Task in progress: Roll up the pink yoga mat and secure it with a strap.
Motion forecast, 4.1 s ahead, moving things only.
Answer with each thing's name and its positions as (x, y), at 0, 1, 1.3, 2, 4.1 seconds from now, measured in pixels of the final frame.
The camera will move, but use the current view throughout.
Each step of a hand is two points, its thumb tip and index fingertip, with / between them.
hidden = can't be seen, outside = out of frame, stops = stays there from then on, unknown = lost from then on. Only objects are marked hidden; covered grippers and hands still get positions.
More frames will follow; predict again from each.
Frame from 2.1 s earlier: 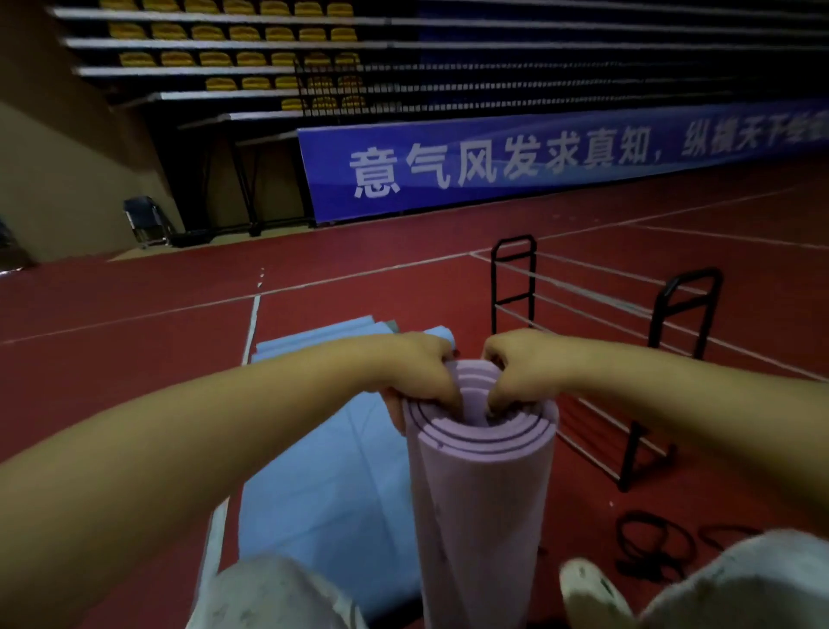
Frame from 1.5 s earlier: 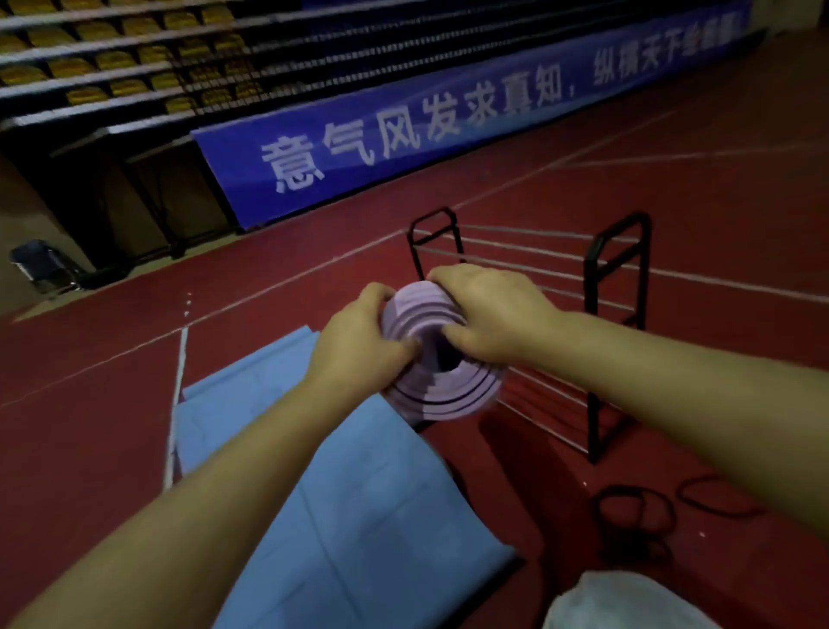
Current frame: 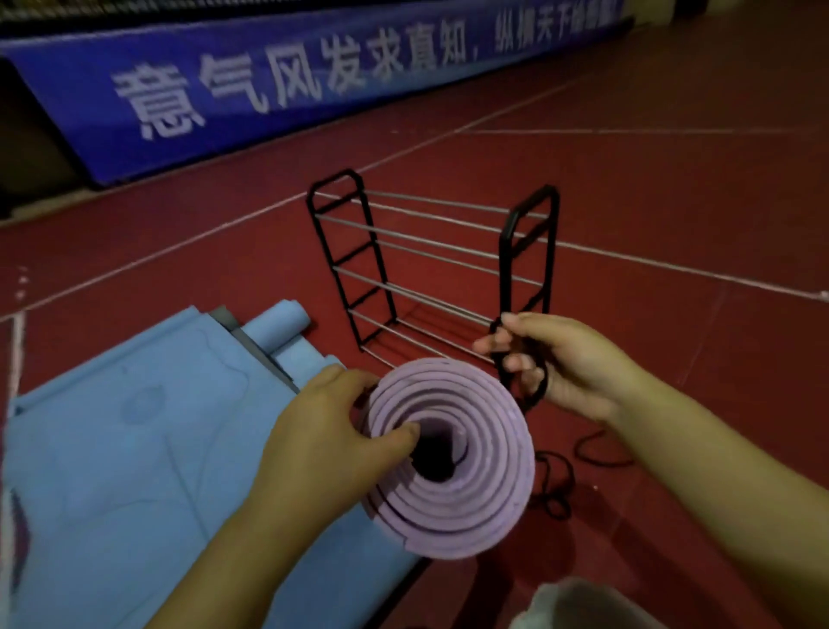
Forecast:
pink yoga mat: (448, 460) (337, 448) (346, 448) (417, 398) outside
black elastic strap: (518, 363) (391, 316) (397, 318) (425, 346) (202, 103)
left hand: (421, 428)/(394, 398) (341, 351)/(295, 353) (296, 269)/(322, 211) (352, 397)/(354, 393) outside
right hand: (503, 322)/(496, 341) (351, 373)/(335, 305) (354, 380)/(338, 308) (427, 300)/(427, 261) (260, 94)/(233, 128)

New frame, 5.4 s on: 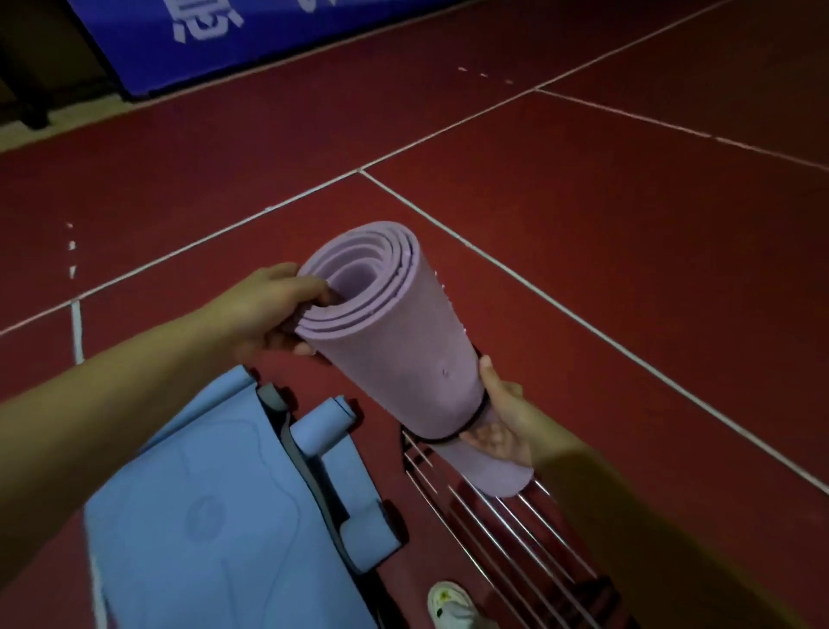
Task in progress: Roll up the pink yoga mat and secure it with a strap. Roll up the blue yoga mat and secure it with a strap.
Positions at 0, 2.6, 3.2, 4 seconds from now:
pink yoga mat: (417, 363) outside stops
black elastic strap: (447, 433) (454, 484) stops
blue yoga mat with line markings: (214, 532) (214, 532) (214, 532) outside
left hand: (328, 293)/(324, 292) (298, 514)/(308, 526) outside outside
right hand: (478, 361)/(476, 386) (345, 489)/(353, 505) outside outside

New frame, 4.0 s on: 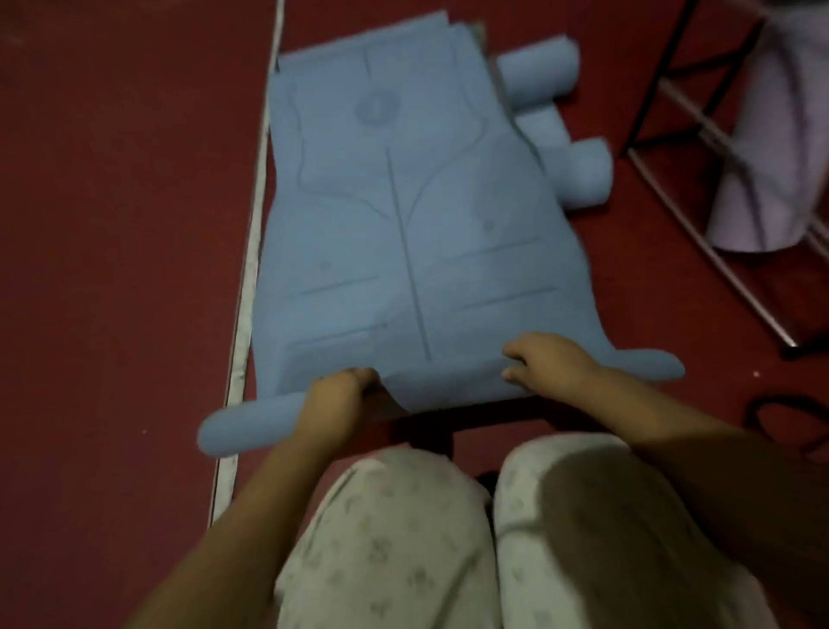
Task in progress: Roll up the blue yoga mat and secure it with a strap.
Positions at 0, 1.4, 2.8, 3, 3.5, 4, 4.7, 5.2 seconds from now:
blue yoga mat with line markings: (414, 233) (402, 240) (409, 278) (408, 279) (409, 290) stops
left hand: (391, 393)/(377, 395) outside outside outside outside outside outside outside
right hand: (501, 370)/(517, 372) outside outside outside outside outside outside outside

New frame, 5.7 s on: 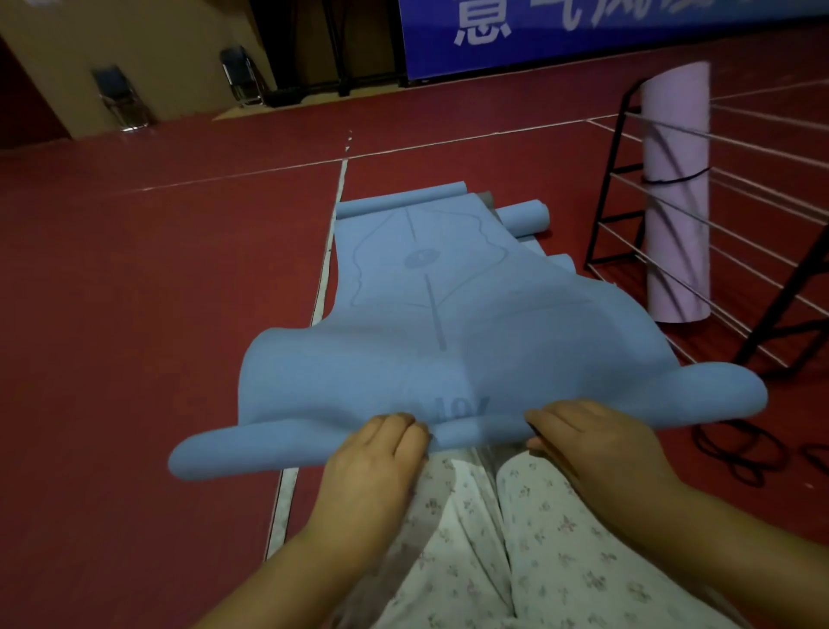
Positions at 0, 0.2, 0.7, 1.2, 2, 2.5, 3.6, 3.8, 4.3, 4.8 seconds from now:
blue yoga mat with line markings: (438, 331) (434, 329) (435, 330) (432, 327) (431, 318) (433, 314) (456, 368) (450, 363) (447, 348) (449, 347)
left hand: (409, 473)/(420, 440) (406, 441)/(414, 429) (417, 437)/(414, 409) (408, 403)/(409, 389) (408, 412)/(395, 408) (411, 404)/(410, 375) (402, 503)/(430, 443) (411, 480)/(430, 432) (414, 428)/(420, 418) (399, 436)/(409, 411)
right hand: (534, 432)/(535, 427) (532, 412)/(528, 409) (521, 419)/(518, 397) (516, 391)/(524, 396) (529, 418)/(537, 391) (524, 409)/(524, 366) (581, 477)/(565, 432) (571, 471)/(556, 443) (552, 432)/(536, 399) (555, 405)/(557, 410)

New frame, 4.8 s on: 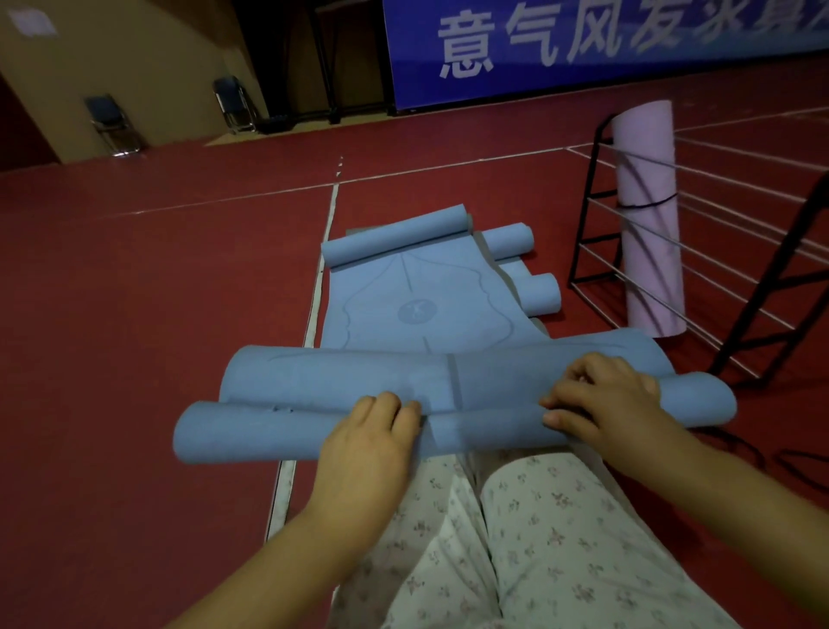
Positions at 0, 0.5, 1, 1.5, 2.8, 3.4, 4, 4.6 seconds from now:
blue yoga mat with line markings: (443, 357) (446, 355) (440, 350) (436, 340) (433, 338) (434, 328) (454, 402) (450, 391)
left hand: (398, 441)/(407, 417) (412, 485)/(400, 439) (417, 420)/(410, 395) (415, 387)/(416, 366) (374, 426)/(396, 360) (361, 368)/(408, 315) (374, 545)/(419, 464) (457, 498)/(458, 458)
right hand: (542, 409)/(544, 413) (531, 466)/(554, 411) (525, 413)/(529, 381) (516, 386)/(532, 381) (521, 395)/(513, 345) (525, 371)/(509, 322) (572, 520)/(551, 463) (541, 488)/(502, 436)

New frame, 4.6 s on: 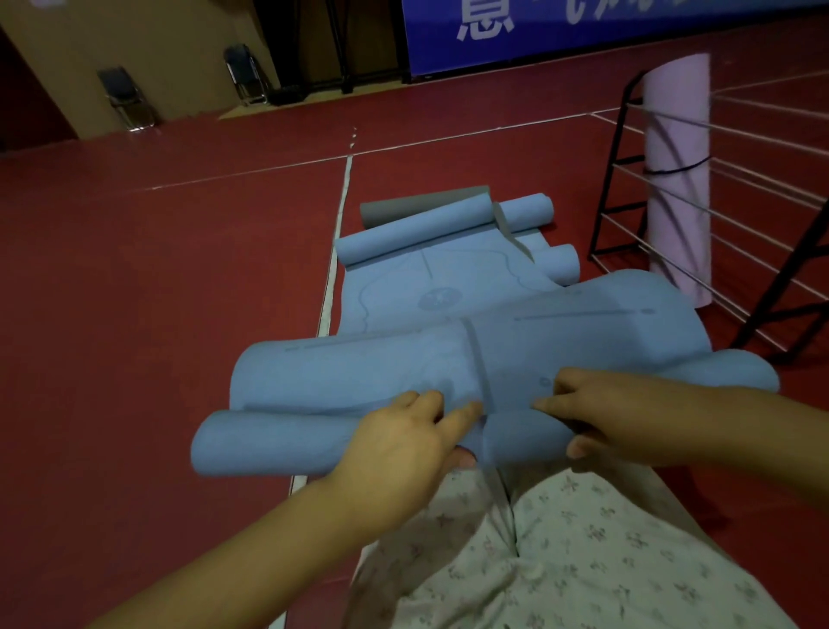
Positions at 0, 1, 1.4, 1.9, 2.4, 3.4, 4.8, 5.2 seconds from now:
blue yoga mat with line markings: (466, 353) (465, 340) (461, 328) (459, 323) (459, 326) (461, 313) (462, 336) (459, 334)
left hand: (472, 450)/(473, 416) (450, 469)/(460, 425) (491, 398)/(481, 374) (480, 388)/(470, 370) (463, 444)/(456, 379) (438, 390)/(463, 309) (455, 409)/(476, 376) (457, 405)/(484, 363)
right hand: (554, 445)/(517, 397) (506, 426)/(512, 394) (505, 406)/(496, 380) (525, 421)/(505, 376) (504, 393)/(492, 351) (527, 366)/(517, 338) (527, 401)/(502, 363) (562, 467)/(527, 405)

